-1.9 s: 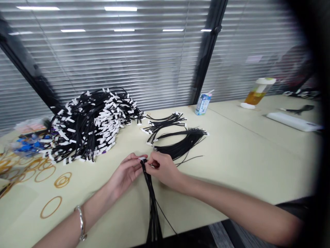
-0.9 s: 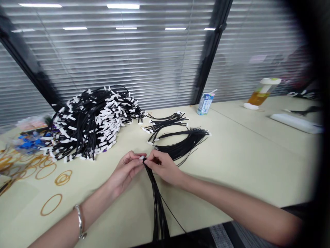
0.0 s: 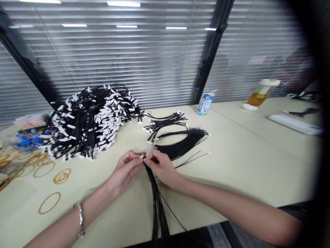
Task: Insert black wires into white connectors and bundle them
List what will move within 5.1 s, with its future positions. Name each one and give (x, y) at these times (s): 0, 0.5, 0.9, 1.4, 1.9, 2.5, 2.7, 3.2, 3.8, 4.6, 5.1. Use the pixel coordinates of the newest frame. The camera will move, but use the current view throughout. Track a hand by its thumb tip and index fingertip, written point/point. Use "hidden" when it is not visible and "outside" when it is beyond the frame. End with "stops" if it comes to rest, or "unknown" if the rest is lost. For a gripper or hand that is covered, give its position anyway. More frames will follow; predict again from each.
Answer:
long black wire harness with white connector: (157, 201) (153, 196) (148, 196) (147, 195) (144, 195) (150, 198) (150, 199) (149, 199) stops
single black wire: (183, 164) (189, 162) (185, 159) (195, 165) (184, 170) (189, 162) (187, 158) (184, 157) (185, 158) (184, 158) hidden
left hand: (142, 158)/(137, 161) (135, 152)/(133, 153) (130, 151)/(128, 150) (134, 152)/(132, 150) (131, 151)/(129, 149) (138, 158)/(136, 156) (139, 161)/(136, 159) (138, 160)/(137, 159) (139, 160)/(137, 159) (139, 160)/(137, 159) (135, 156)/(133, 154)
right hand: (146, 159)/(150, 164) (160, 170)/(152, 173) (150, 164)/(143, 168) (147, 165)/(148, 174) (174, 229)/outside (151, 159)/(153, 161) (150, 160)/(151, 165) (150, 161)/(145, 159) (150, 160)/(147, 161) (150, 159)/(149, 163) (151, 157)/(152, 160)

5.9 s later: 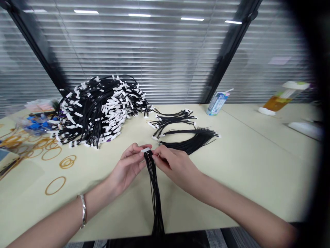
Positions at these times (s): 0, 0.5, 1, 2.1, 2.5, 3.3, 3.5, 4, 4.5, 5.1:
long black wire harness with white connector: (156, 194) (157, 194) (161, 194) (162, 193) (165, 193) (165, 193) (165, 193) (166, 193) (163, 193) (145, 191)
single black wire: hidden hidden hidden (202, 173) (203, 175) (203, 178) (203, 177) (203, 176) (182, 184) (159, 193)
left hand: (144, 152)/(142, 152) (144, 154)/(141, 154) (146, 156)/(141, 156) (142, 151)/(136, 153) (144, 155)/(138, 155) (144, 156)/(138, 156) (145, 156)/(139, 157) (147, 157)/(140, 158) (145, 152)/(141, 154) (137, 145)/(137, 145)
right hand: (156, 157)/(156, 157) (156, 157)/(156, 158) (154, 159)/(153, 159) (154, 158)/(153, 157) (155, 158)/(153, 155) (153, 159)/(154, 157) (154, 159)/(154, 158) (154, 159)/(155, 159) (154, 160)/(153, 159) (167, 142)/(165, 146)

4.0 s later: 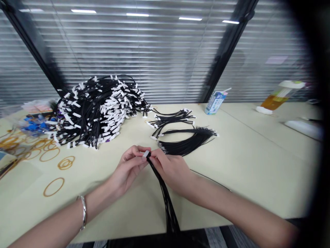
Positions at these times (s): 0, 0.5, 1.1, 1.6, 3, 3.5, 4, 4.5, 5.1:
long black wire harness with white connector: (166, 193) (163, 193) (145, 191) (144, 193) (149, 194) (148, 194) (148, 194) (150, 194) (152, 194)
single black wire: (202, 175) (181, 184) (159, 193) (155, 193) (158, 194) (158, 194) (159, 194) stops
single black wire: hidden hidden hidden (169, 136) (197, 165) (183, 180) hidden hidden hidden
left hand: (147, 157)/(139, 158) (145, 152)/(141, 154) (137, 145)/(136, 145) (139, 146)/(138, 146) (144, 150)/(143, 148) (142, 148)/(143, 144) (142, 148)/(143, 145) (143, 149)/(144, 147) (144, 151)/(144, 150)
right hand: (154, 159)/(154, 158) (153, 160)/(152, 159) (166, 142)/(164, 145) (169, 136)/(167, 139) (156, 155)/(153, 152) (153, 152)/(157, 158) (152, 154)/(155, 161) (152, 154)/(157, 162) (153, 155)/(158, 163)

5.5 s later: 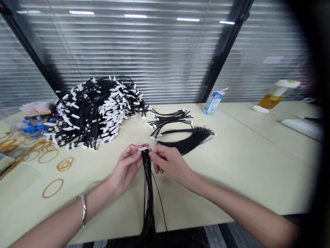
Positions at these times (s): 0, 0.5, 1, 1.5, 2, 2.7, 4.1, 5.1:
long black wire harness with white connector: (150, 193) (153, 193) (154, 193) (155, 193) (155, 193) (133, 191) (135, 191) (140, 193)
left hand: (142, 151)/(141, 151) (142, 152)/(139, 152) (142, 153)/(138, 153) (143, 155)/(141, 154) (145, 155)/(143, 154) (131, 142)/(131, 139) (133, 143)/(133, 141) (138, 148)/(139, 144)
right hand: (151, 154)/(156, 162) (151, 154)/(156, 163) (149, 156)/(154, 164) (150, 157)/(154, 166) (150, 156)/(153, 164) (156, 168)/(155, 171) (165, 152)/(165, 154) (152, 154)/(151, 154)

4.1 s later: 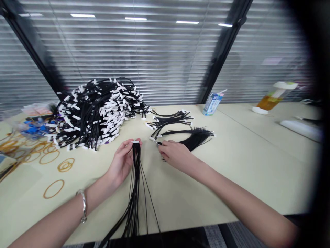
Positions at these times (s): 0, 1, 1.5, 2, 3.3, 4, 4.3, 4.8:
long black wire harness with white connector: (135, 192) (140, 192) (144, 193) (146, 193) (151, 193) (153, 194) (151, 193) (150, 191)
left hand: (133, 144)/(133, 142) (138, 149)/(139, 145) (141, 151)/(141, 148) (143, 153)/(142, 151) (144, 156)/(142, 156) (145, 157)/(143, 158) (142, 150)/(140, 150) (140, 143)/(140, 142)
right hand: (165, 152)/(165, 154) (152, 155)/(151, 155) (152, 156)/(152, 154) (153, 158)/(153, 156) (152, 160)/(156, 161) (152, 158)/(155, 160) (150, 156)/(151, 153) (140, 178)/(136, 167)

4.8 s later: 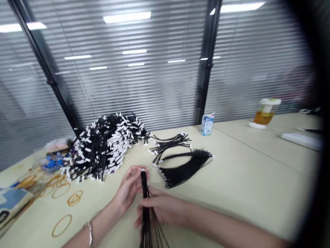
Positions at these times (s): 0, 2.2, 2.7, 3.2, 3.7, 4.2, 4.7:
long black wire harness with white connector: (146, 215) (325, 152) stops
short black wire harness with white connectors: hidden hidden (171, 157) (171, 157) (171, 157) (175, 157) (147, 139)

